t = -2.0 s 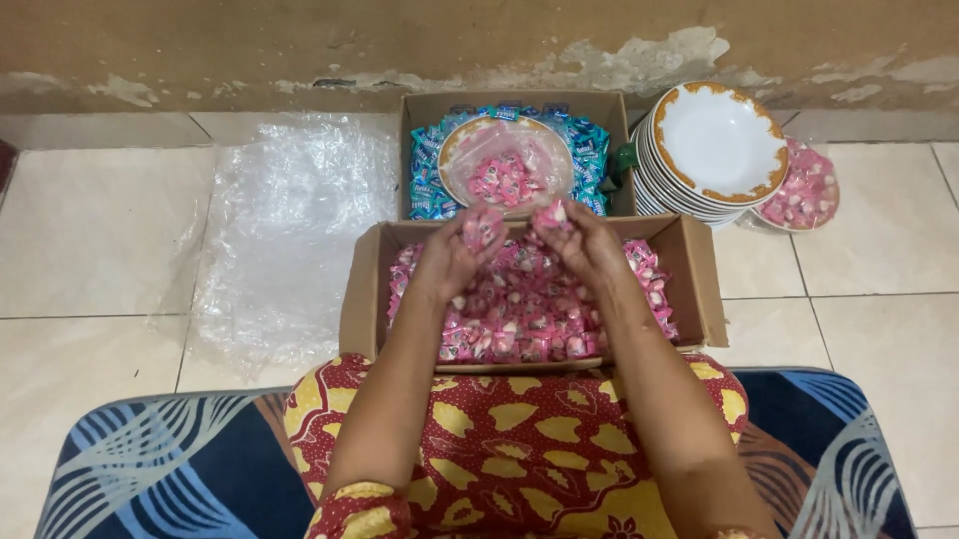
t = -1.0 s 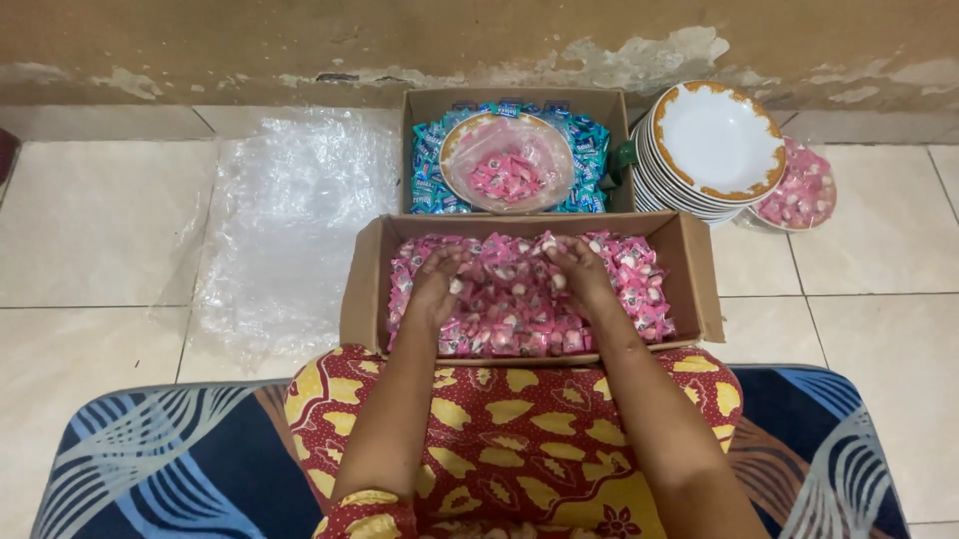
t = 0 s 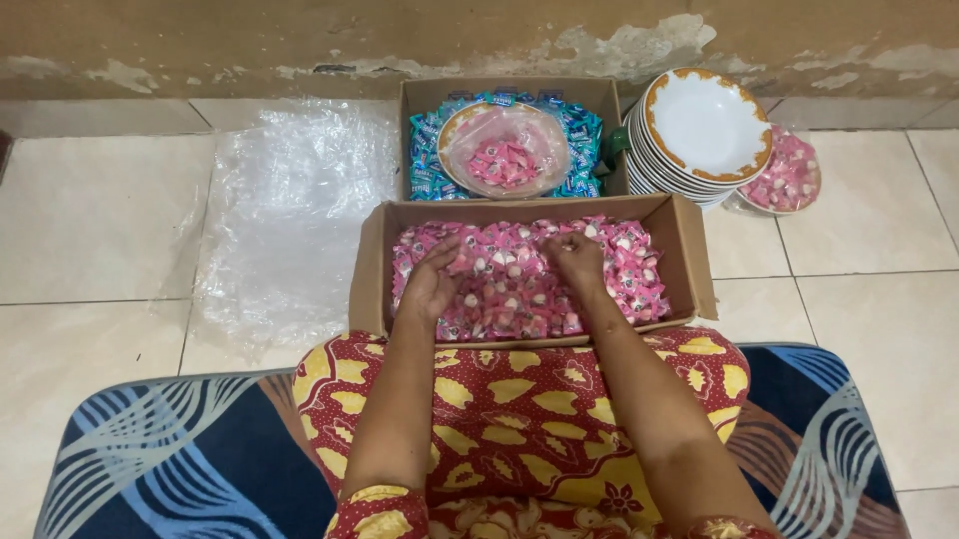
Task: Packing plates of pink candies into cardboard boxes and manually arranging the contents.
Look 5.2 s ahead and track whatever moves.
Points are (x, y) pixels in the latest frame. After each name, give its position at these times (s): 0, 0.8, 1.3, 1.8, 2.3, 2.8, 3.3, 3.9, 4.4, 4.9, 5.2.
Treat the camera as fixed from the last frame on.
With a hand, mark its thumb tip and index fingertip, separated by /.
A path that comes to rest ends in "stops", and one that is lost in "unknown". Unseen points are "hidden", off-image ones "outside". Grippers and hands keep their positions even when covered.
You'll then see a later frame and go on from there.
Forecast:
handful of pink wrapped candies: (560, 252) (556, 226) hidden hidden hidden hidden hidden hidden hidden hidden hidden
handful of pink wrapped candies: (456, 262) (470, 226) hidden hidden hidden hidden hidden hidden hidden hidden hidden
handful of pink wrapped candies: hidden hidden hidden (542, 260) (549, 259) (562, 247) hidden hidden hidden hidden hidden
left hand: (458, 254)/(460, 233) (455, 212)/(463, 203) (471, 235)/(473, 231) (469, 260)/(469, 248) (466, 254)/(461, 254) (459, 246)/(458, 240) (461, 176)/(468, 168) (463, 248)/(469, 236) (453, 226)/(466, 219) (440, 220)/(463, 221) (441, 217)/(465, 222)
right hand: (543, 247)/(547, 243) (566, 194)/(556, 200) (537, 230)/(535, 232) (536, 247)/(536, 230) (567, 230)/(544, 236) (580, 220)/(559, 228) (557, 136)/(550, 135) (524, 249)/(514, 237) (567, 205)/(532, 216) (543, 248)/(533, 215) (543, 243)/(538, 216)

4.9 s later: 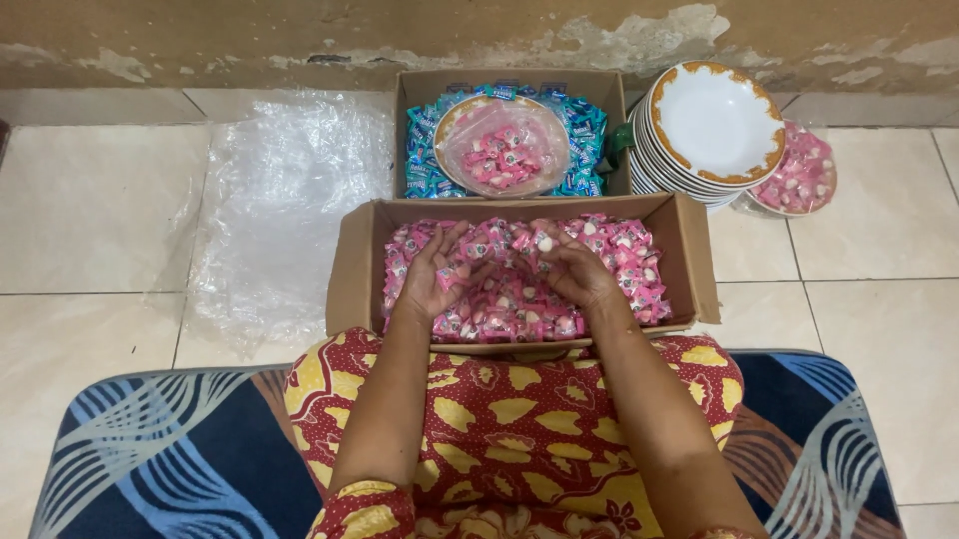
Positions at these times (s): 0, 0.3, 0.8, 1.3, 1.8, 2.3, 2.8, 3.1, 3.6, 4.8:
handful of pink wrapped candies: (451, 271) (455, 269) (455, 268) (511, 166) hidden hidden hidden hidden hidden hidden
handful of pink wrapped candies: hidden hidden hidden hidden hidden hidden hidden hidden (553, 258) (565, 225)
left hand: (439, 226)/(463, 226) (439, 224)/(464, 228) (444, 225)/(465, 227) (489, 132)/(499, 134) (449, 153)/(458, 145) (444, 149)/(449, 146) (454, 162)/(442, 129) (490, 271)/(490, 249) (434, 237)/(450, 234) (457, 228)/(464, 215)
right hand: (544, 256)/(535, 221) (544, 253)/(540, 224) (519, 272)/(515, 261) (536, 170)/(541, 147) (475, 175)/(474, 169) (476, 188)/(475, 189) (502, 194)/(501, 174) (519, 275)/(522, 245) (553, 239)/(554, 236) (582, 215)/(573, 217)

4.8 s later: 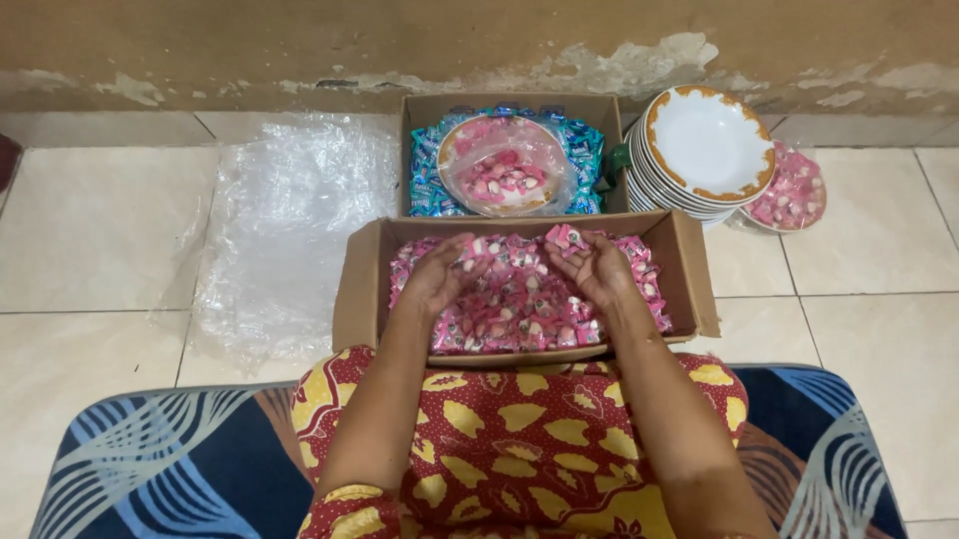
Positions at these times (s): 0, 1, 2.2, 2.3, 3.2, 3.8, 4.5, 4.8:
handful of pink wrapped candies: (566, 243) (549, 265) (507, 175) hidden hidden hidden hidden hidden
handful of pink wrapped candies: hidden hidden hidden hidden (451, 279) (450, 278) (516, 178) hidden
left hand: (461, 246)/(469, 233) (446, 257)/(459, 247) (478, 150)/(485, 141) (476, 166)/(476, 154) (453, 255)/(463, 246) (437, 252)/(454, 250) (496, 156)/(487, 153) (474, 258)/(481, 255)
right hand: (583, 233)/(573, 235) (544, 265)/(540, 247) (547, 151)/(541, 150) (550, 158)/(545, 153) (545, 262)/(546, 258) (484, 286)/(500, 256) (550, 149)/(549, 163) (533, 253)/(528, 246)

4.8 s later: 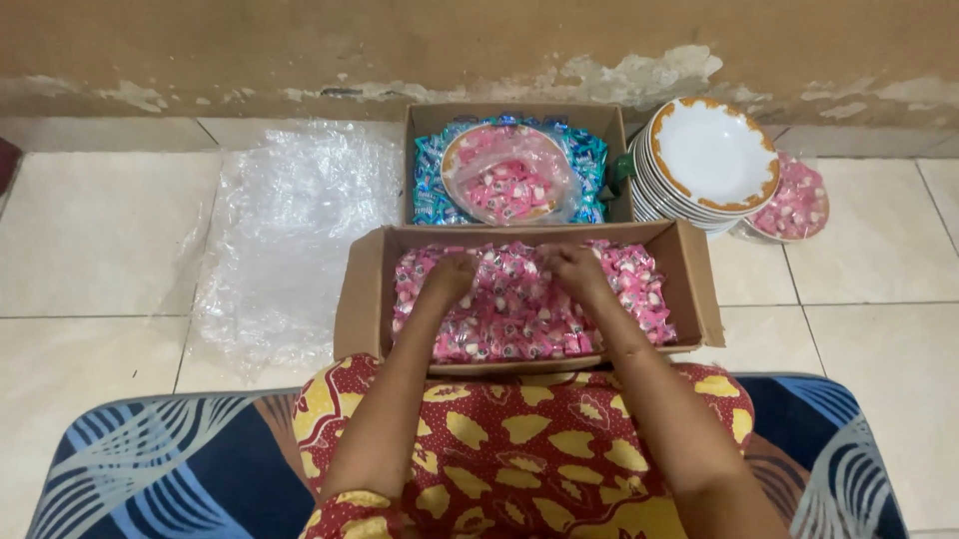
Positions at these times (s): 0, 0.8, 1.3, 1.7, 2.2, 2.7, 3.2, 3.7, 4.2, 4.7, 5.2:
left hand: (478, 272)/(484, 268) (449, 261)/(463, 254) (464, 269)/(474, 252) (453, 267)/(468, 252) (469, 269)/(474, 246) (481, 223)/(481, 203) (464, 274)/(465, 259) (448, 253)/(469, 247) (470, 255)/(478, 246) (477, 244)/(474, 232) (476, 274)/(482, 263)
right hand: (538, 268)/(533, 261) (560, 260)/(556, 247) (567, 252)/(559, 242) (571, 246)/(555, 246) (566, 258)/(549, 253) (567, 185)/(548, 182) (530, 284)/(527, 262) (566, 260)/(552, 247) (564, 256)/(549, 248) (543, 234)/(539, 229) (537, 283)/(526, 276)

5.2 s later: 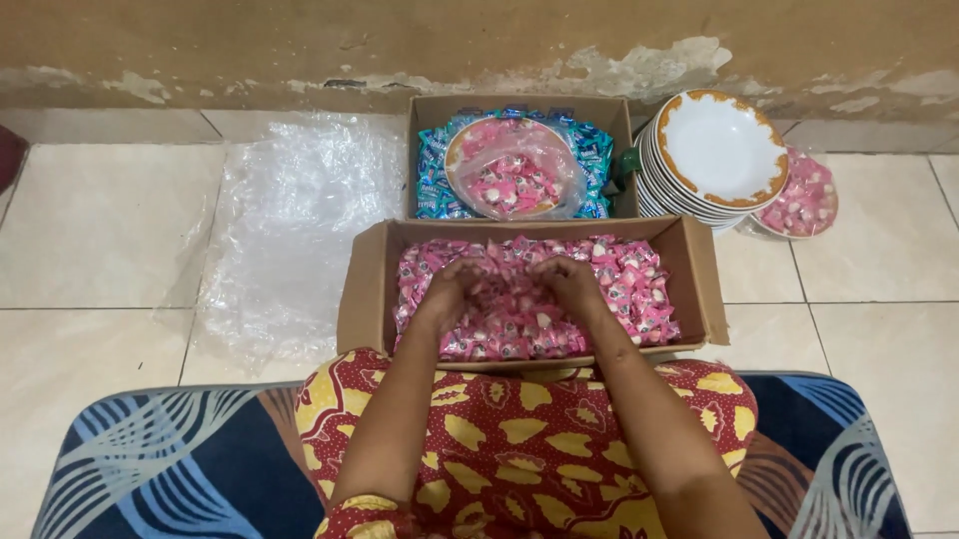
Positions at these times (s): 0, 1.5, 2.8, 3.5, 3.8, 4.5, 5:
handful of pink wrapped candies: (509, 279) (510, 285) (530, 184) hidden hidden hidden hidden
left hand: (478, 271)/(484, 259) (503, 302)/(507, 279) (512, 174)/(516, 162) (457, 180)/(468, 174) (467, 174)/(475, 172) (467, 184)/(462, 158) (483, 286)/(489, 291)
right hand: (539, 279)/(528, 272) (508, 304)/(510, 281) (552, 157)/(538, 160) (507, 204)/(497, 190) (500, 210)/(484, 183) (503, 202)/(494, 198) (521, 308)/(524, 297)

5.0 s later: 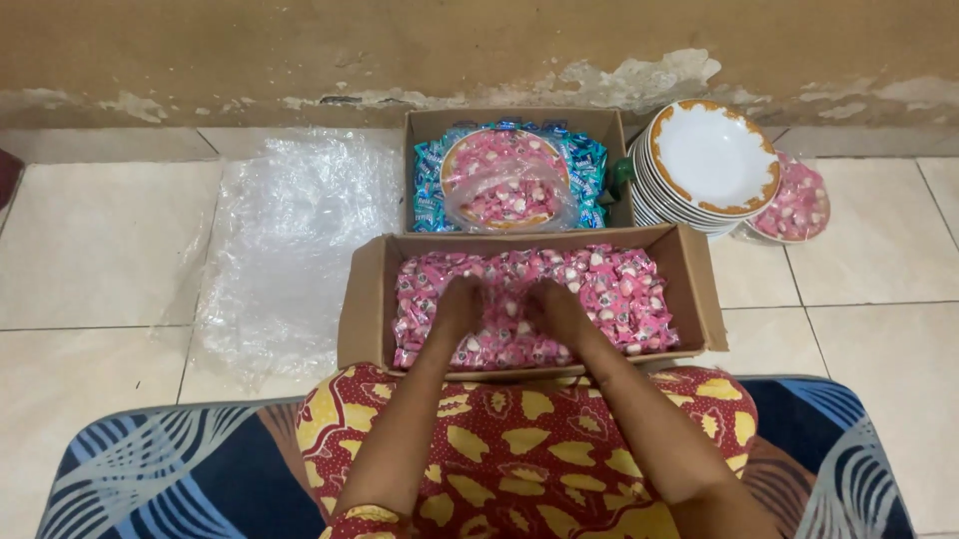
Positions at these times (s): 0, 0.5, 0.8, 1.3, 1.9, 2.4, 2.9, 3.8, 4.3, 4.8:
handful of pink wrapped candies: hidden (549, 283) (550, 281) (545, 280) (516, 191) hidden hidden hidden hidden hidden
left hand: (484, 297)/(489, 301) (491, 314)/(496, 302) (477, 291)/(480, 279) (478, 286)/(482, 272) (499, 184)/(499, 185) (509, 304)/(507, 285) (464, 262)/(473, 247) (459, 262)/(470, 252) (460, 279)/(468, 251) (467, 284)/(473, 256)
right hand: (522, 318)/(525, 308) (565, 267)/(546, 255) (572, 260)/(549, 254) (572, 262)/(546, 258) (546, 178)/(539, 177) (512, 298)/(504, 282) (537, 257)/(521, 254) (542, 264)/(528, 252) (561, 242)/(534, 240) (555, 248)/(528, 253)

